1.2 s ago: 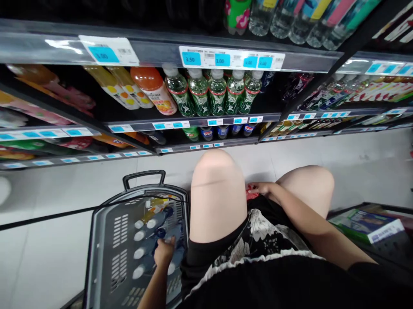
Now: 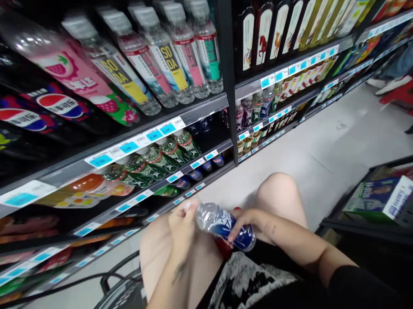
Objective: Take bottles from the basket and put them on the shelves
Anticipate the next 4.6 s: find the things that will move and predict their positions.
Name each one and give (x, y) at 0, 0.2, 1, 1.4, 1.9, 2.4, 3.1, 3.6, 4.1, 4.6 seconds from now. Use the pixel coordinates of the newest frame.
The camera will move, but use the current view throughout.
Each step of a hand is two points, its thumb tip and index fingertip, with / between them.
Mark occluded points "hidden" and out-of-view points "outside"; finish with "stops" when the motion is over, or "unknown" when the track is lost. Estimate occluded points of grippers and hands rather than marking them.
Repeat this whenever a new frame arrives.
clear bottle with blue label and white cap: (223, 224) (224, 218) (219, 205) (218, 206) (219, 206) (220, 206) (212, 209) (211, 205) (231, 184) (231, 154)
left hand: (197, 198)/(198, 202) (201, 189)/(201, 199) (224, 203)/(213, 185) (223, 205)/(212, 185) (224, 206)/(214, 189) (225, 205)/(216, 189) (209, 190)/(205, 186) (218, 195)/(211, 193) (237, 181)/(238, 180) (241, 180)/(241, 183)
right hand: (233, 242)/(220, 239) (227, 234)/(222, 227) (220, 218)/(213, 220) stops

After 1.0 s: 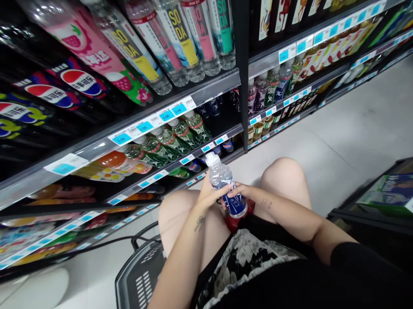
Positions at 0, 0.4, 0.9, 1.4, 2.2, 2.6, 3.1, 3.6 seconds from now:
clear bottle with blue label and white cap: (227, 186) (227, 187) (228, 187) (228, 187) (221, 189) (219, 186) (240, 166) (241, 138)
left hand: (232, 184)/(222, 167) (232, 185)/(222, 167) (233, 187)/(223, 171) (233, 186)/(225, 172) (218, 171)/(214, 168) (227, 177)/(220, 174) (246, 164)/(247, 163) (249, 164)/(250, 167)

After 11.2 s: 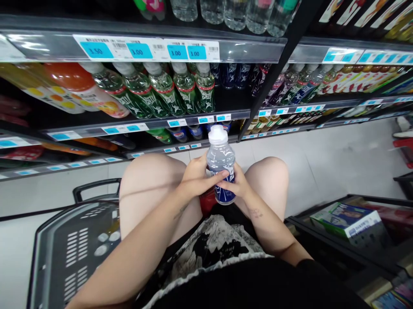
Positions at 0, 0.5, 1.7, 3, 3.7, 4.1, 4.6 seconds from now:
clear bottle with blue label and white cap: (221, 167) (218, 167) (223, 169) (223, 169) (226, 177) (226, 177) (220, 176)
left hand: (229, 171)/(219, 164) (226, 173)/(215, 165) (230, 176)/(220, 169) (229, 176)/(221, 168) (211, 142)/(228, 151) (220, 145)/(231, 148) (213, 143)/(224, 147)
right hand: (216, 182)/(217, 162) (211, 184)/(212, 163) (216, 186)/(218, 165) (216, 187)/(218, 166) (228, 183)/(216, 179) (240, 170)/(212, 179) (233, 171)/(209, 184)

